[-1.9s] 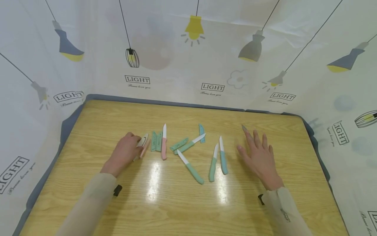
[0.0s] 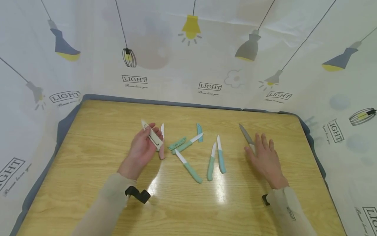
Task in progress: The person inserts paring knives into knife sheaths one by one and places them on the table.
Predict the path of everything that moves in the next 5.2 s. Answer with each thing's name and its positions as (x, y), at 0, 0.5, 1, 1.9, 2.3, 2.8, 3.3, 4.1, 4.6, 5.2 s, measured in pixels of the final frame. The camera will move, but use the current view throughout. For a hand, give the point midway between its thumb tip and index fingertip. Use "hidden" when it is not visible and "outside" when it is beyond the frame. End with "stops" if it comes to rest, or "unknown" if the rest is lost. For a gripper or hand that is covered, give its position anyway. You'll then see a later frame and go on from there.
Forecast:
cream knife sheath: (153, 135) (155, 135) (155, 135) (163, 130) (165, 130) (165, 130) (166, 131) (169, 132) (172, 133) (174, 133)
cream-handled steel knife: (252, 145) (254, 146) (253, 148) (237, 151) (224, 157) (209, 164) (206, 165) (202, 163) (199, 159) (195, 156)
left hand: (154, 124) (155, 125) (156, 125) (165, 120) (165, 120) (165, 121) (165, 121) (168, 122) (172, 123) (172, 124)
right hand: (250, 139) (251, 146) (250, 153) (235, 150) (221, 156) (209, 165) (206, 165) (202, 163) (199, 159) (196, 156)

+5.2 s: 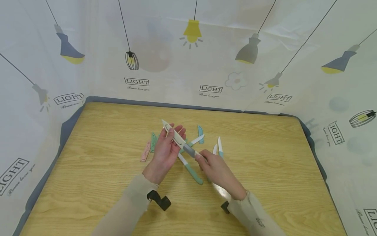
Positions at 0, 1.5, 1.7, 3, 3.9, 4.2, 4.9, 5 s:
cream knife sheath: (175, 134) (179, 137) (180, 137) (226, 140) (246, 141) stops
cream-handled steel knife: (196, 155) (192, 149) (193, 149) (235, 154) (251, 155) stops
left hand: (174, 125) (178, 129) (179, 128) (164, 129) (146, 132) (144, 130) (149, 140) (149, 142)
right hand: (197, 157) (192, 151) (192, 150) (233, 156) (248, 159) (248, 156) (250, 152) (250, 152)

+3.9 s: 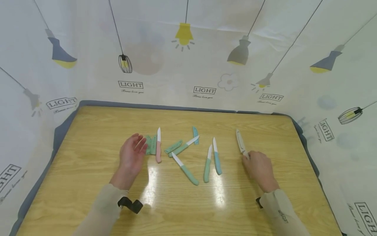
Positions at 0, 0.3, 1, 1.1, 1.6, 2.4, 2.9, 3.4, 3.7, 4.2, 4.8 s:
pink knife sheath: (141, 151) (141, 151) (141, 151) (141, 151) (142, 151) (138, 149) (132, 146) (127, 146) (127, 147) (128, 146) (130, 145)
pink paring knife: (158, 146) (158, 146) (158, 146) (158, 146) (158, 146) (158, 146) (158, 146) (158, 146) (144, 144) stops
left hand: (141, 134) (138, 132) (144, 142) (144, 144) (145, 151) (141, 148) (136, 145) (133, 146) (133, 146) (134, 146) (137, 144)
right hand: (243, 158) (243, 155) (244, 151) (245, 151) (247, 152) (242, 149) (199, 146) (165, 147) (160, 148) (163, 149) (163, 146)

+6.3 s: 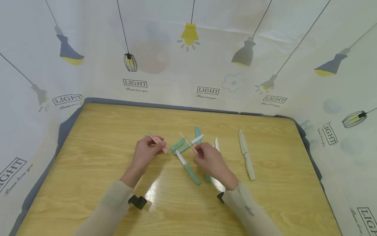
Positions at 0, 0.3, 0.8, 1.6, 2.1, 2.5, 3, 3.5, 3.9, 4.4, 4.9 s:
pink knife sheath: (159, 143) (163, 144) (167, 143) (171, 142) (171, 142) (173, 144) (177, 145) (180, 146) (180, 146) (181, 146) (209, 142)
pink paring knife: (193, 148) (197, 151) (199, 157) (198, 162) (196, 161) (196, 161) (194, 159) (191, 157) (192, 157) (192, 156) (216, 154)
left hand: (166, 140) (170, 141) (173, 140) (177, 140) (178, 139) (180, 141) (183, 142) (186, 145) (187, 144) (186, 144) (176, 139)
right hand: (196, 152) (199, 153) (199, 158) (197, 162) (196, 161) (195, 160) (193, 158) (191, 156) (191, 155) (193, 155) (216, 153)

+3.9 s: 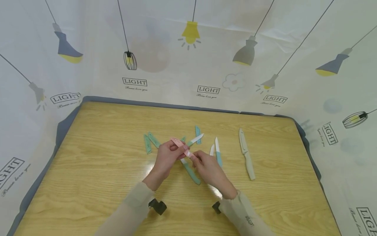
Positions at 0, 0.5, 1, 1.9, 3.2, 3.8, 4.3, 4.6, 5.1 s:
pink knife sheath: (180, 146) (181, 146) (210, 142) (252, 143) stops
pink paring knife: (192, 157) (193, 156) (217, 153) (255, 154) stops
green knife sheath: (147, 144) (147, 144) (147, 144) hidden (148, 141) (143, 140) (144, 140) (141, 137) (147, 137)
left hand: (187, 144) (186, 143) (176, 139) (157, 138) (152, 135) (147, 137) (145, 141) (145, 135) (151, 134)
right hand: (191, 155) (193, 155) (216, 152) (252, 154) (253, 148) (244, 150) (235, 153) (228, 153) (209, 155)

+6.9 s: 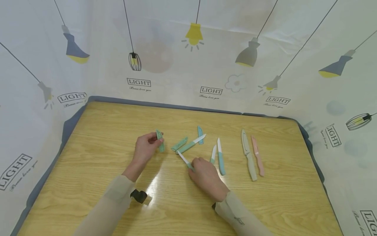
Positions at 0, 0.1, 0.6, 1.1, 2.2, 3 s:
green knife sheath: (160, 140) (160, 140) (161, 139) (165, 139) (172, 139) (177, 141)
green paring knife: (190, 166) (191, 166) (201, 160) (207, 156) (196, 161) (194, 161)
left hand: (165, 136) (165, 136) (165, 133) (168, 132) (175, 133) (179, 136)
right hand: (192, 166) (193, 165) (201, 160) (206, 157) (197, 162) (194, 162)

